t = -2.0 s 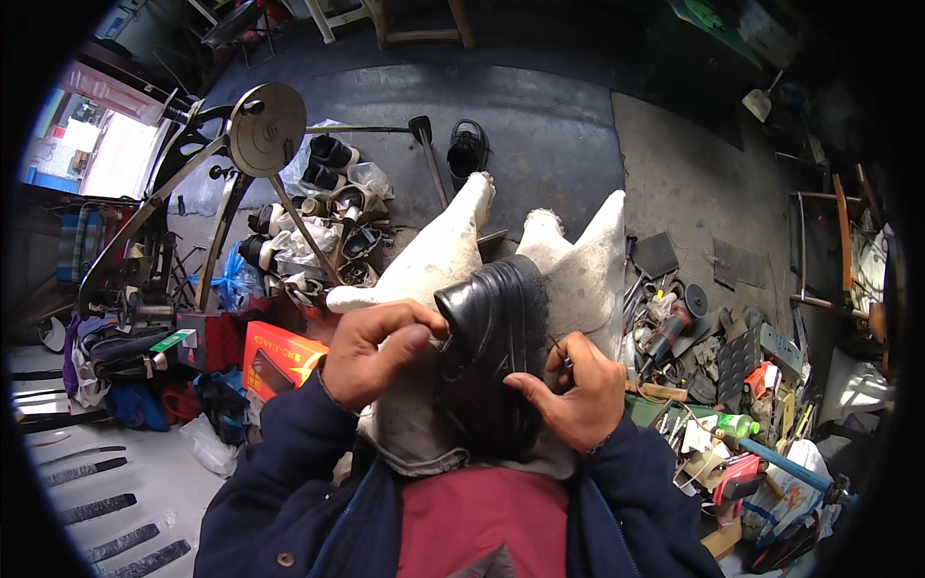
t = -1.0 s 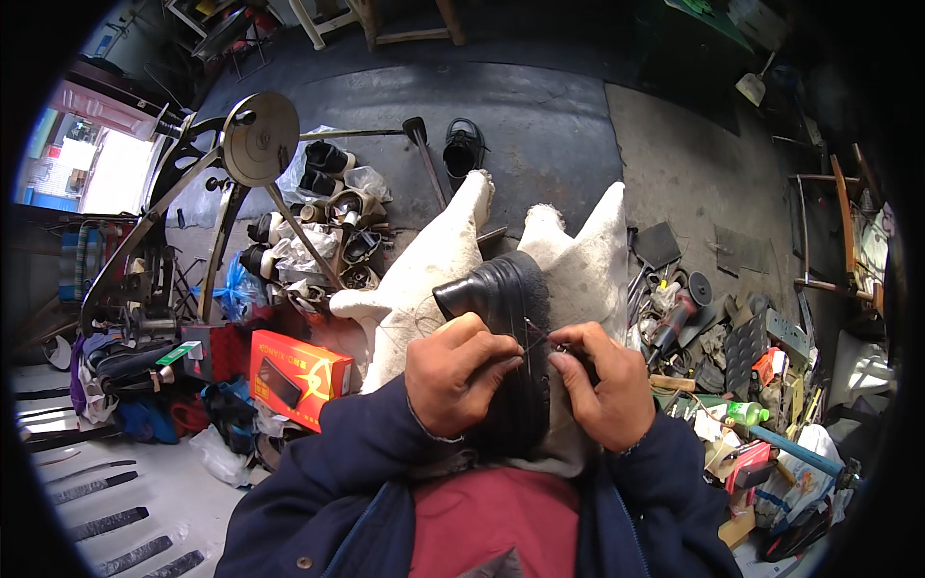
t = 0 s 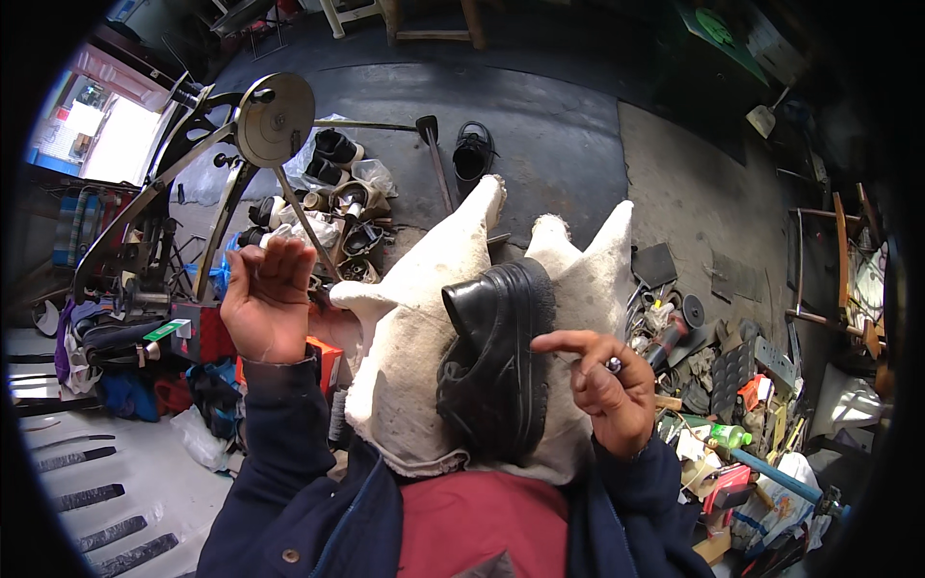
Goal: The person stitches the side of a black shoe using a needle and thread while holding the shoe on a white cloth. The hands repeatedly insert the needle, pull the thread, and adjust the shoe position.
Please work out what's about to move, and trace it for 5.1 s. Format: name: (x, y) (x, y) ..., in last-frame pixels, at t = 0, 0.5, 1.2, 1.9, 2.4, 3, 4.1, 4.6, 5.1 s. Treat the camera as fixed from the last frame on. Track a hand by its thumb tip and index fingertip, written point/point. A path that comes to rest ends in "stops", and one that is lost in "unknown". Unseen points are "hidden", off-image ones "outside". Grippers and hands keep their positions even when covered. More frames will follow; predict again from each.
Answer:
black leather shoe: (497, 355) (495, 352) (495, 352) (506, 345) (505, 343) (496, 337) stops
stitching awl needle: (611, 364) (555, 386) (548, 381) (556, 380) (543, 375) (537, 361) (529, 353) stops
thin dark thread: (503, 364) (487, 364) (481, 367) hidden hidden hidden hidden hidden hidden
left hand: (224, 252)/(250, 259) (237, 176)/(251, 191) (289, 295)/(277, 279) (519, 373)/(520, 338) (512, 370)/(514, 336) (501, 361)/(508, 318) (505, 358)/(520, 322) stops
right hand: (588, 371)/(582, 384) (522, 373)/(552, 387) (520, 372)/(546, 383) (564, 402)/(557, 357) (557, 397)/(543, 359) (557, 390)/(539, 349) (548, 377)/(531, 346) (552, 372)/(530, 337) (542, 374)/(530, 341)

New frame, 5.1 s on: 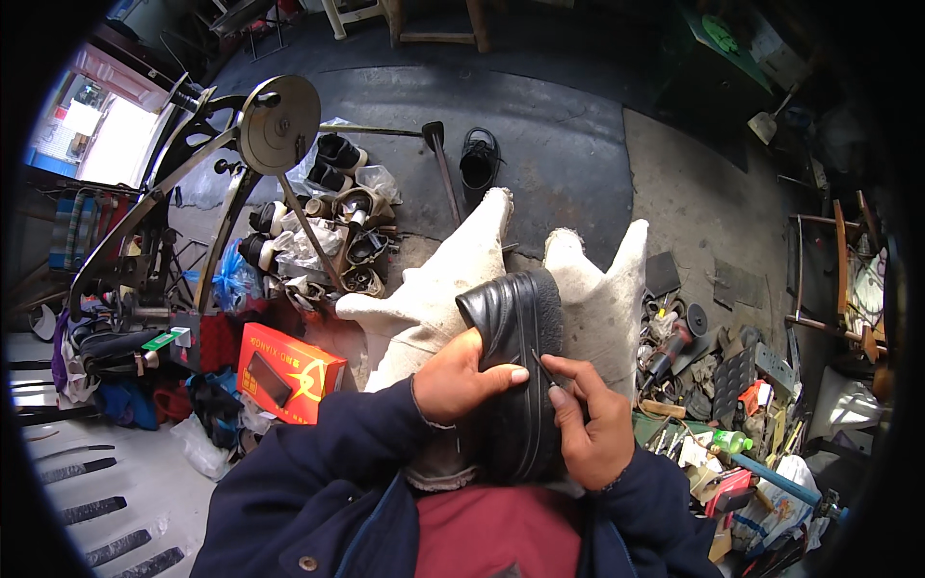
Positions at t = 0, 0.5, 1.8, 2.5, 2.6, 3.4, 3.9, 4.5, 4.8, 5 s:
stitching awl needle: (548, 376) (553, 380) (555, 373) (556, 371) (564, 373) (571, 384) (655, 340) (552, 400) stops
thin dark thread: hidden hidden hidden hidden hidden hidden (609, 365) (627, 356) stops
left hand: (528, 373)/(534, 338) (529, 371)/(535, 344) (528, 374)/(534, 342) (529, 374)/(537, 339) (529, 374)/(536, 338) (525, 379)/(533, 340) (528, 384)/(532, 342) (530, 386)/(529, 349) (528, 392)/(531, 351) (525, 400)/(531, 353)
right hand: (560, 393)/(549, 361) (559, 393)/(551, 360) (565, 390)/(552, 361) (569, 393)/(557, 363) (573, 392)/(560, 362) (563, 398)/(569, 380) (634, 350)/(646, 351) (570, 426)/(559, 392) (566, 427)/(556, 391) (574, 422)/(557, 389)

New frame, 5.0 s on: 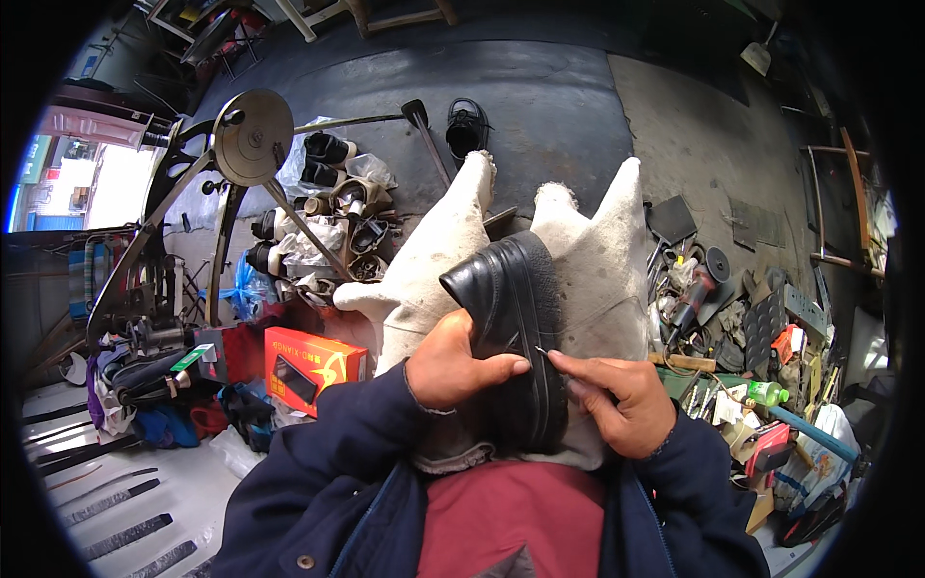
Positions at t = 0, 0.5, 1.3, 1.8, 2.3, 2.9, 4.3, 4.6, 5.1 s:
black leather shoe: (515, 329) (514, 330) (532, 324) (550, 301) (540, 325) (546, 332) (537, 334) (531, 336) (526, 325)
stitching awl needle: (552, 360) (557, 376) (557, 351) hidden hidden hidden (653, 358) (673, 324) (630, 349)
left hand: (524, 368)/(529, 317) (523, 367)/(529, 315) (535, 367)/(542, 341) (557, 361)/(567, 330) (535, 348)/(520, 317) (523, 326)/(518, 317) (536, 356)/(522, 339) (521, 352)/(503, 340) (543, 353)/(527, 300)
right hand: (579, 389)/(554, 354) (566, 393)/(550, 355) (585, 362)/(559, 347) (581, 347)/(576, 341) (598, 349)/(591, 337) (595, 343)/(593, 332) (665, 374)/(644, 309) (681, 354)/(635, 363) (623, 393)/(616, 412)

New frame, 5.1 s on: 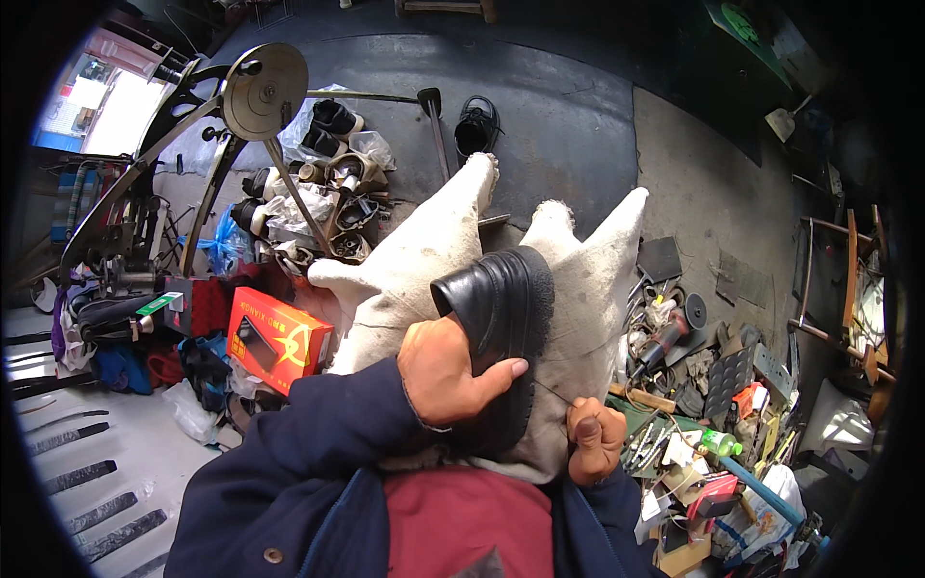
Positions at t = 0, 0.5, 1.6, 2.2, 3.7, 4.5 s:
black leather shoe: (500, 335) (485, 345) (496, 324) (501, 334) (482, 348) (488, 339)
stitching awl needle: (599, 380) (558, 391) (538, 375) (614, 365) (543, 406) (538, 400)
thin dark thread: hidden hidden (518, 366) (513, 362) (479, 370) hidden
left hand: (512, 366)/(506, 311) (447, 369)/(422, 343) (494, 377)/(503, 368) (489, 355)/(494, 353) (240, 248)/(250, 263) (491, 379)/(456, 372)
right hand: (584, 420)/(573, 436) (507, 400)/(557, 392) (542, 395)/(541, 371) (602, 361)/(602, 336) (509, 388)/(545, 405) (545, 417)/(541, 375)

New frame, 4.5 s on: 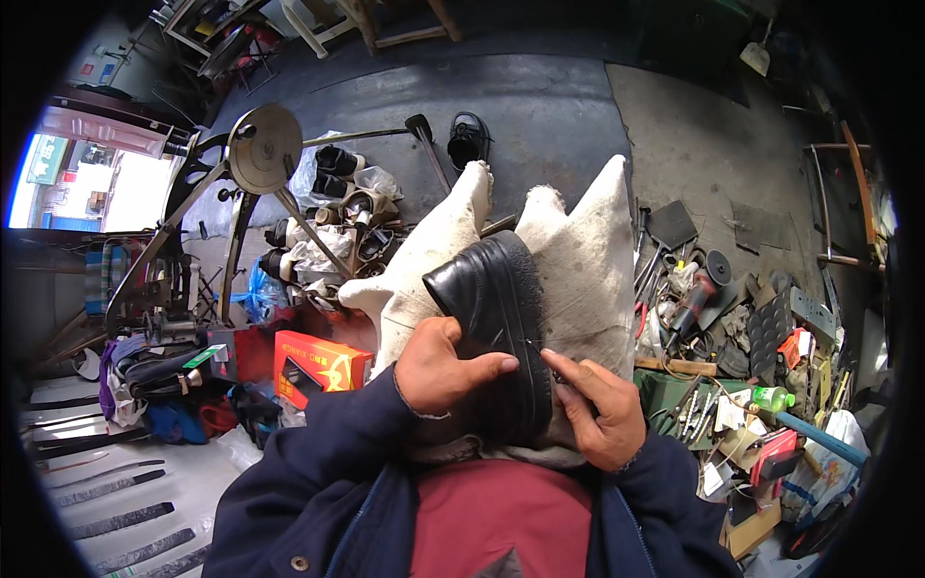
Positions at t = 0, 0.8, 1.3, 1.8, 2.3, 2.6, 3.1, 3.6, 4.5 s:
stitching awl needle: (554, 374) (529, 358) (526, 357) (529, 352) (528, 346) (531, 351) (532, 339) (533, 345) (530, 358)
left hand: (508, 363)/(476, 363) (495, 357)/(502, 323) (493, 357)/(502, 322) (498, 356)/(507, 317) (498, 351)/(507, 314) (499, 353)/(508, 318) (504, 355)/(514, 328) (501, 360)/(512, 323) (501, 356)/(511, 320)
right hand: (565, 391)/(550, 347) (544, 382)/(525, 345) (537, 377)/(521, 338) (543, 364)/(527, 343) (549, 366)/(531, 335) (550, 368)/(528, 338) (568, 355)/(541, 343) (561, 367)/(534, 338) (544, 374)/(527, 340)

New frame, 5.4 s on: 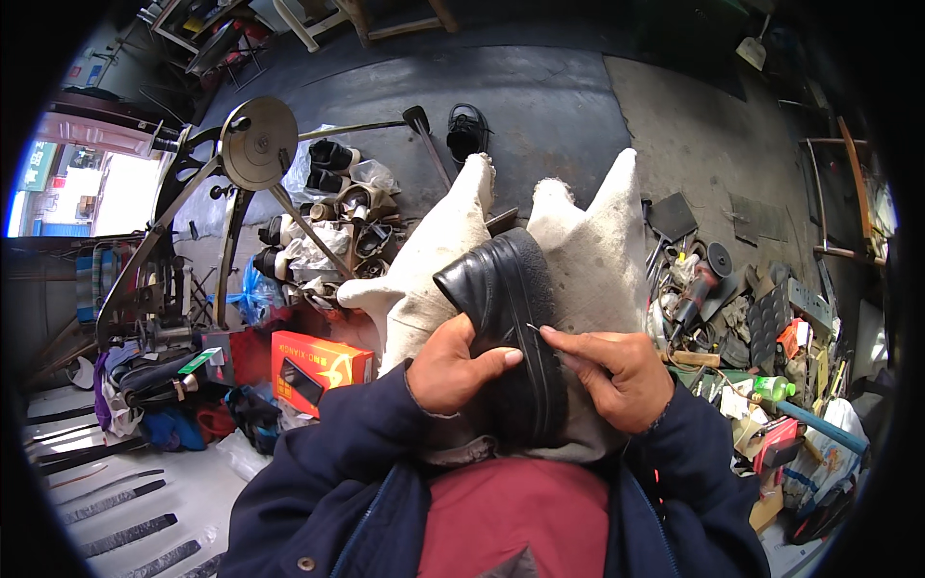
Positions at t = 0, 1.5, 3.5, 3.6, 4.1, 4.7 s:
black leather shoe: (509, 324) (508, 326) (508, 327) (507, 326) (512, 330) (531, 324)
stitching awl needle: (543, 334) (548, 337) (553, 369) (550, 368) (552, 364) (563, 359)
left hand: (519, 356)/(528, 320) (516, 356)/(525, 317) (520, 367)/(511, 356) (514, 369)/(497, 361) (521, 371)/(490, 366) (540, 375)/(504, 362)
right hand: (572, 362)/(549, 334) (571, 363)/(556, 331) (587, 406)/(562, 370) (579, 405)/(557, 369) (588, 399)/(556, 363) (592, 369)/(565, 357)

